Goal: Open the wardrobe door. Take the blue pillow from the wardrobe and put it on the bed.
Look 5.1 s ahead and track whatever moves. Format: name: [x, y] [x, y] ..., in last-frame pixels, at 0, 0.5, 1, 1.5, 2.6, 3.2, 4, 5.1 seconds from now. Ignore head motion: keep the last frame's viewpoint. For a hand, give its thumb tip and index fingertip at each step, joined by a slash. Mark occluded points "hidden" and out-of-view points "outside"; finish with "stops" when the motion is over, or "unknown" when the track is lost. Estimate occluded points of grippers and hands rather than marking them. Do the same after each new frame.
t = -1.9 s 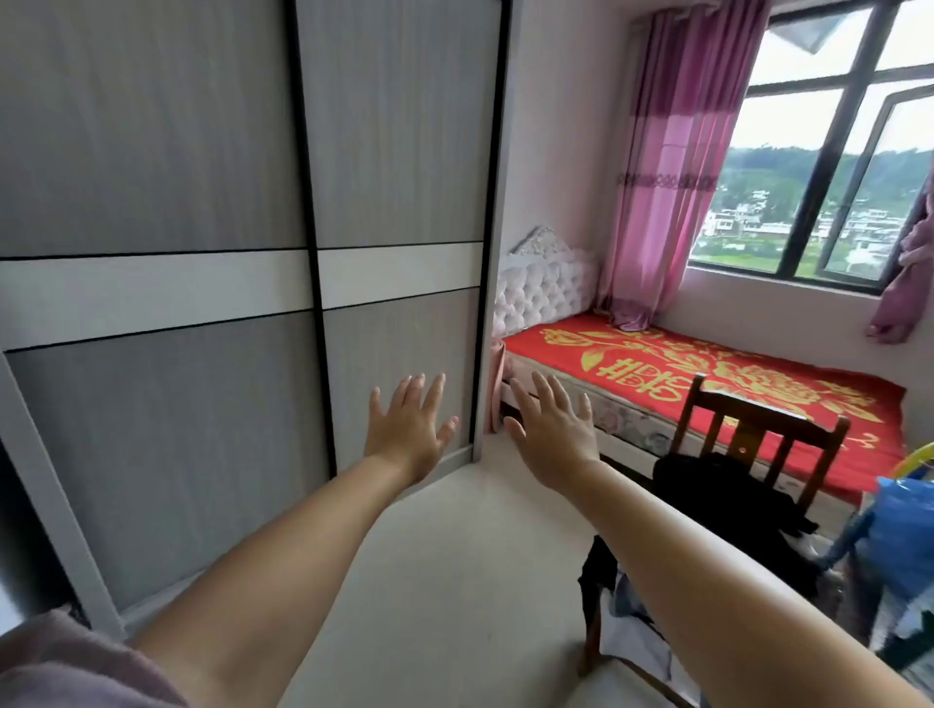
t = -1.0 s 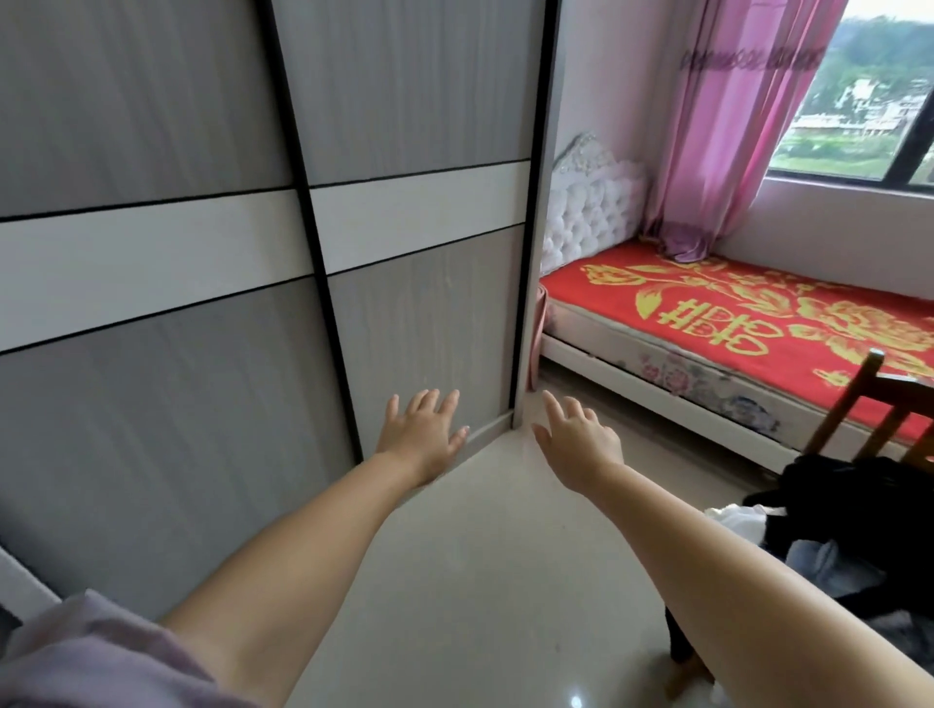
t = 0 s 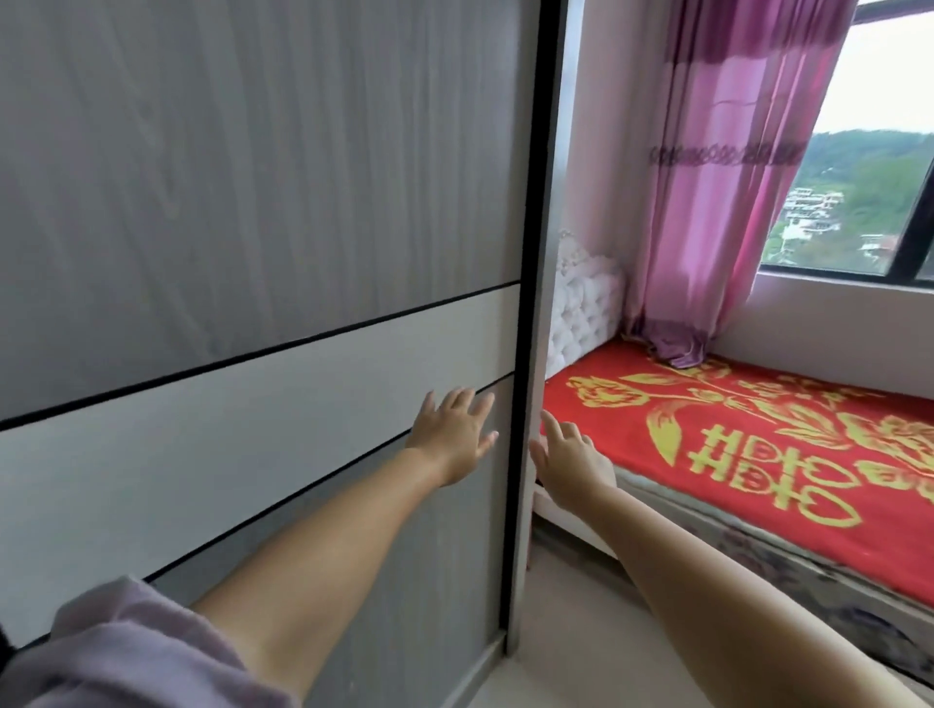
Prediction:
grey sliding wardrobe door with white band: [314, 343] [314, 343] [426, 290] [367, 319] outside outside outside hidden
left hand: [494, 429]/[487, 389] [510, 332]/[525, 313] [516, 319]/[523, 307] [487, 329]/[490, 319] [216, 456]/[214, 434] [60, 522]/[69, 503] [369, 502]/[366, 482] [325, 563]/[310, 542]
right hand: [530, 437]/[542, 408] [515, 344]/[530, 342] [512, 338]/[519, 351] [485, 350]/[493, 355] [238, 473]/[249, 471] [152, 540]/[99, 523] [398, 476]/[399, 458] [356, 538]/[348, 516]

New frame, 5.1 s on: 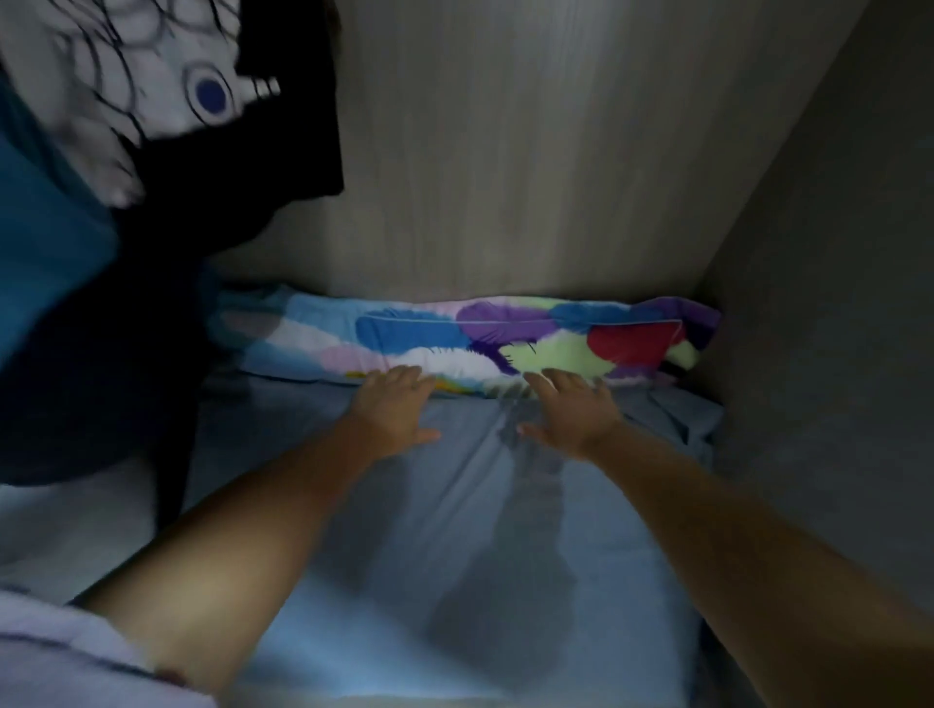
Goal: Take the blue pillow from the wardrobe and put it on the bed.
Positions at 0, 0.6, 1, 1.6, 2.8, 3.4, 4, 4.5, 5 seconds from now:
blue pillow: [460, 533] [476, 551] [482, 635] outside hidden hidden hidden hidden hidden
left hand: [438, 430]/[435, 373] [450, 475]/[440, 419] [432, 563]/[417, 517] outside/[358, 690] unknown
right hand: [517, 424]/[525, 369] [495, 475]/[508, 429] [517, 559]/[513, 515] outside unknown

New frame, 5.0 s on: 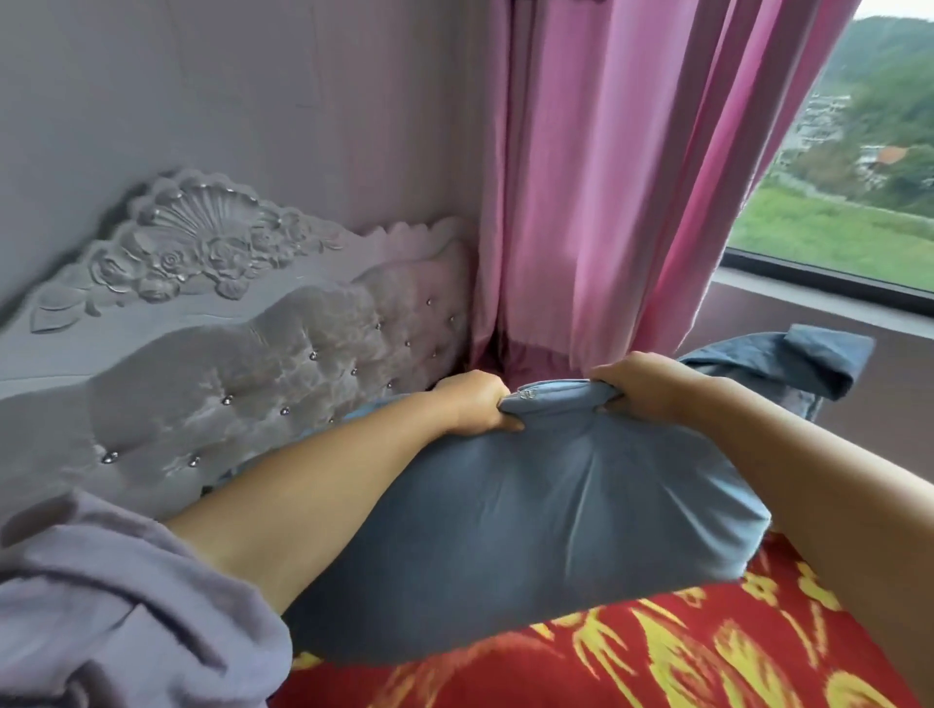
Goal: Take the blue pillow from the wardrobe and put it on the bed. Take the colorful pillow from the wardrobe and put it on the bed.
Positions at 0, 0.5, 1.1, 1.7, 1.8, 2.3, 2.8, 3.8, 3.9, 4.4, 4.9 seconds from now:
blue pillow: [525, 511] [479, 412] [501, 403] [478, 410] [479, 408] [476, 408] [447, 404] stops
left hand: [520, 426]/[497, 427] [477, 351]/[460, 355] [482, 354]/[468, 364] [423, 381]/[417, 371] [424, 383]/[415, 375] [409, 412]/[388, 409] [374, 407]/[375, 420] [387, 389]/[374, 385] [367, 381]/[353, 377] [303, 333]/[289, 317] [339, 349]/[322, 335]
right hand: [600, 402]/[601, 392] [538, 326]/[533, 319] [509, 339]/[506, 334] [469, 363]/[455, 355] [470, 362]/[460, 353] [529, 344]/[536, 350] [506, 324]/[510, 329] [451, 350]/[447, 338] [439, 343]/[435, 331] [355, 310]/[361, 300] [382, 345]/[384, 330]

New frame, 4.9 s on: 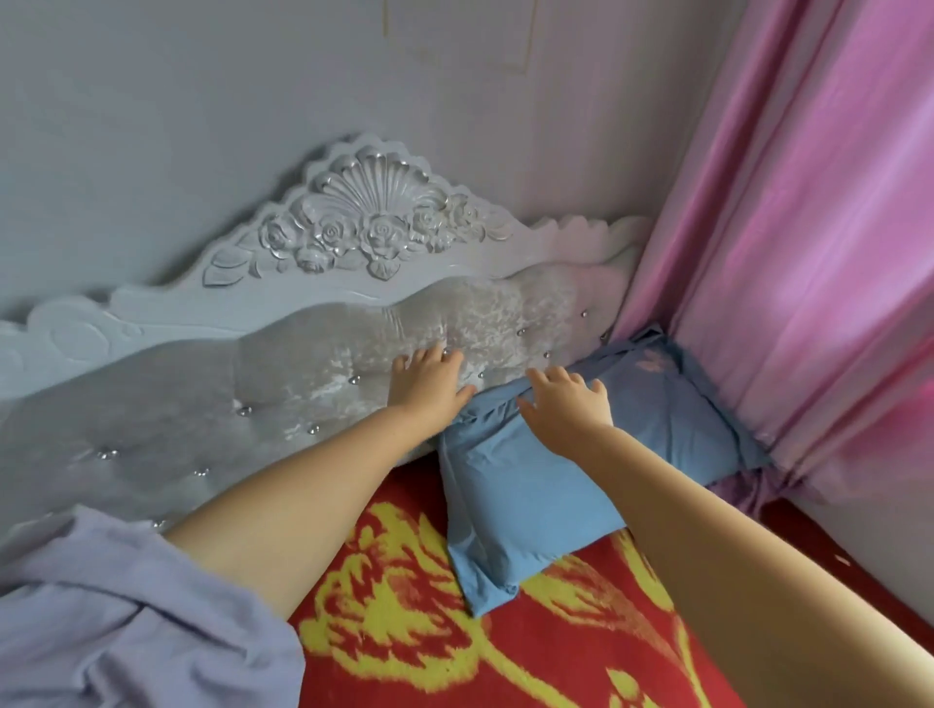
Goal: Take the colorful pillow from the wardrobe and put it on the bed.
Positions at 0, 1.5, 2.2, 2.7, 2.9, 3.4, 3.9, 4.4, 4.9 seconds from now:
left hand: [473, 384]/[458, 359] outside unknown
right hand: [526, 396]/[531, 371] outside unknown

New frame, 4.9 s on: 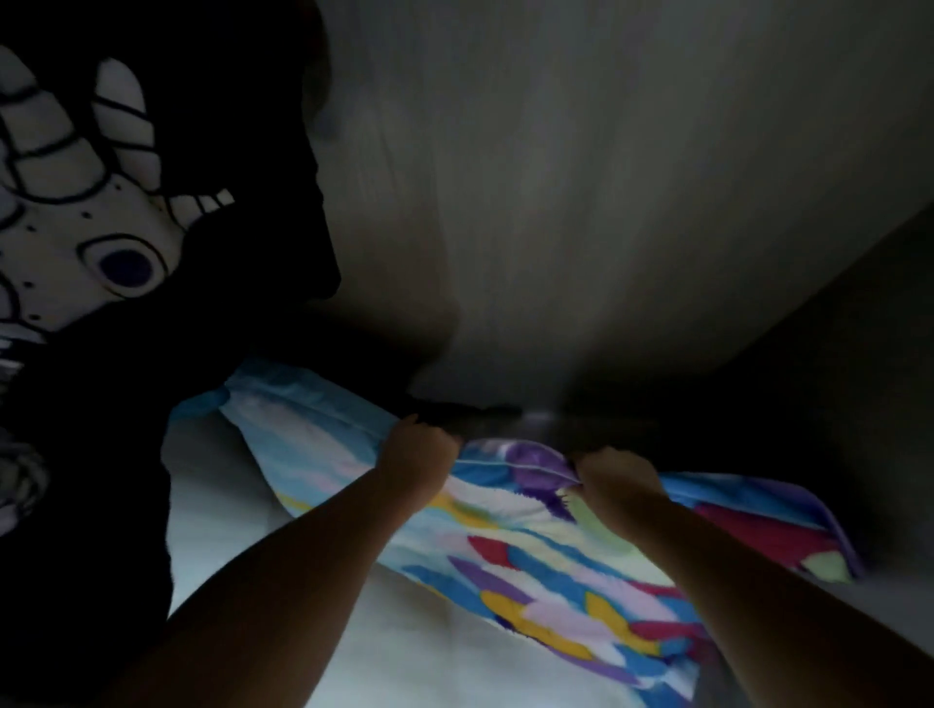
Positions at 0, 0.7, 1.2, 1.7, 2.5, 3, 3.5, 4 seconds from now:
colorful patterned pillow: [504, 533] outside hidden hidden hidden hidden hidden outside
left hand: [425, 504]/[424, 480] outside unknown
right hand: [567, 479]/[575, 468] outside unknown

